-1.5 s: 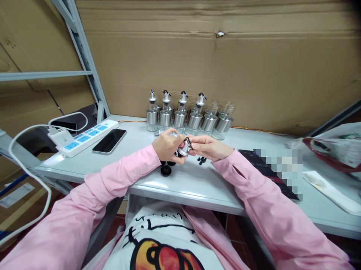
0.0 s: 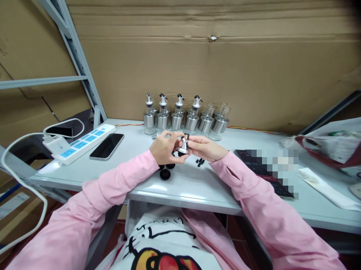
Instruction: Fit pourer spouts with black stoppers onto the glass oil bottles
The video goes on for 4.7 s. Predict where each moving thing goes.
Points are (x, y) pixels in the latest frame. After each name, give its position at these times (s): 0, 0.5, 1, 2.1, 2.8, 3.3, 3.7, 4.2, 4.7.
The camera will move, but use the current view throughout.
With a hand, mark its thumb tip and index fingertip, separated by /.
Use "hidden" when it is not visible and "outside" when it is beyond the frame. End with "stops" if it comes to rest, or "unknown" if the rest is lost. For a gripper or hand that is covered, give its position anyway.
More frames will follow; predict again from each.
silver pourer spout with black lever and stopper: (183, 146) (186, 147) (190, 141) (214, 116) (215, 126) (208, 136) (217, 125) (202, 122) (201, 123)
glass oil bottle with steel sleeve: (205, 124) (205, 124) (205, 124) (205, 130) (195, 141) (189, 152) stops
left hand: (185, 154)/(186, 137) (184, 153)/(190, 138) (185, 150)/(188, 138) (183, 149)/(186, 145) (181, 149)/(184, 139) (190, 164)/(188, 138) (190, 164)/(190, 139) stops
right hand: (186, 143)/(179, 145) (192, 139)/(184, 145) (189, 129)/(190, 142) (207, 113)/(210, 114) (204, 121)/(208, 123) (193, 133)/(200, 134) (213, 124)/(221, 118) (207, 120)/(212, 110) (206, 120)/(201, 106)

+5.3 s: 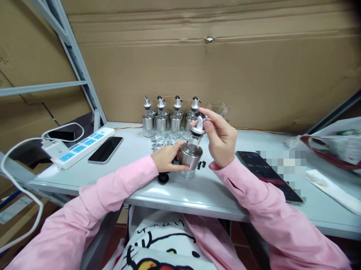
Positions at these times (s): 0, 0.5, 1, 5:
silver pourer spout with black lever and stopper: (199, 125) (198, 130) (218, 95) (211, 103)
glass oil bottle with steel sleeve: (190, 157) (191, 158) (207, 132) (205, 124)
left hand: (190, 171)/(188, 144) (190, 171)/(188, 145) (185, 164)/(188, 156) unknown
right hand: (205, 124)/(198, 110) (203, 128)/(196, 115) (204, 111)/(220, 81) (186, 145)/(174, 142)

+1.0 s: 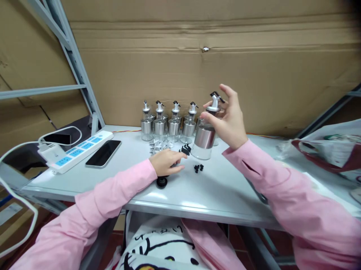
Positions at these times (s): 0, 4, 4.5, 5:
silver pourer spout with black lever and stopper: (214, 103) (208, 108) stops
glass oil bottle with steel sleeve: (205, 137) (202, 129) stops
round black stopper: hidden (176, 150) (175, 154) (173, 166)
right hand: (201, 117)/(216, 89) (184, 149)/(173, 146) (179, 153)/(173, 156) (176, 170)/(172, 166)

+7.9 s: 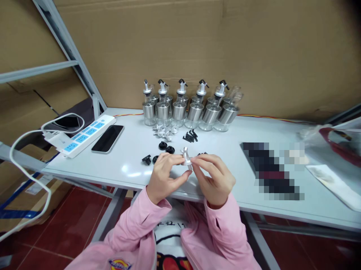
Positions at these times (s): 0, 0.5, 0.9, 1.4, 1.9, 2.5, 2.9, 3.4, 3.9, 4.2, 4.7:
small black spout cap: hidden hidden (201, 160) (203, 163) (201, 159) (197, 153) (193, 153) (192, 153) (190, 152) (189, 153) (189, 150)
left hand: (192, 169)/(188, 161) (179, 170)/(178, 162) (181, 171)/(181, 163) (182, 173)/(182, 166) (181, 173)/(184, 163) (182, 174)/(188, 165) (182, 175)/(188, 165) (180, 174)/(189, 166) (180, 172)/(187, 163) (177, 174)/(186, 164) (181, 172)/(183, 159)
right hand: (194, 163)/(190, 161) (209, 158)/(203, 156) (202, 160)/(199, 160) (201, 161)/(204, 163) (205, 161)/(203, 163) (196, 155)/(197, 154) (194, 156)/(195, 153) (195, 158)/(193, 155) (181, 168)/(191, 152) (182, 169)/(190, 155) (183, 166)/(192, 152)

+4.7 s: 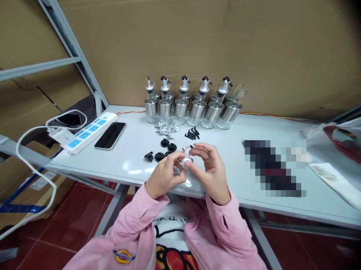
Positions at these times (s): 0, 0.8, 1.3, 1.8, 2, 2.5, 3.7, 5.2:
silver pourer spout body: (187, 157) (194, 152) (195, 151) (194, 156) (194, 155) (189, 159) (192, 151) (187, 150)
small black spout cap: (192, 146) (197, 143) (199, 141) (201, 146) (201, 147) (195, 150) (202, 145) (196, 143)
round black stopper: (149, 157) (150, 156) (149, 152) (180, 156) (179, 155) (178, 155) (185, 159) (184, 159)
left hand: (183, 169)/(185, 156) (146, 156)/(147, 154) (147, 150)/(150, 149) (177, 159)/(181, 154) (178, 160)/(173, 150) (177, 160)/(174, 151) (182, 167)/(182, 162) (178, 167)/(176, 152)
right hand: (185, 162)/(195, 148) (195, 158)/(207, 157) (195, 157)/(206, 156) (192, 162)/(202, 144) (192, 162)/(198, 143) (188, 166)/(191, 146) (191, 160)/(192, 154) (184, 166)/(188, 151)

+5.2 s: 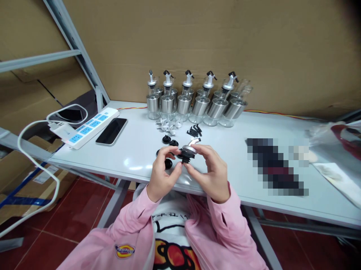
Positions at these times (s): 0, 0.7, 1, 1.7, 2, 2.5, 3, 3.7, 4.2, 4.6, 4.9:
silver pourer spout body: (190, 147) (191, 148) (190, 148) (189, 148) (189, 149) (188, 151) (185, 151) (189, 153) (187, 160) (186, 161) (186, 163)
small black spout cap: (200, 140) (199, 141) (199, 141) (197, 141) (196, 141) (195, 143) (191, 146) hidden hidden hidden hidden
round black stopper: (187, 155) (187, 158) (186, 158) (186, 157) (186, 157) (185, 158) (184, 158) (188, 158) (187, 166) stops
left hand: (180, 163)/(178, 149) (185, 169)/(188, 147) (183, 166)/(186, 147) (182, 163)/(186, 146) (181, 163)/(185, 147) (181, 162)/(186, 150) (179, 162)/(185, 148) (186, 165)/(185, 158) (186, 171)/(183, 166) (186, 173)/(183, 169) (185, 173)/(182, 170)
right hand: (186, 163)/(191, 147) (187, 165)/(189, 148) (187, 165)/(188, 149) (188, 163)/(188, 150) (187, 162)/(187, 151) (185, 164)/(185, 152) (186, 165)/(186, 153) (190, 163)/(191, 154) (189, 170)/(183, 160) (190, 172)/(184, 163) (190, 172)/(184, 163)

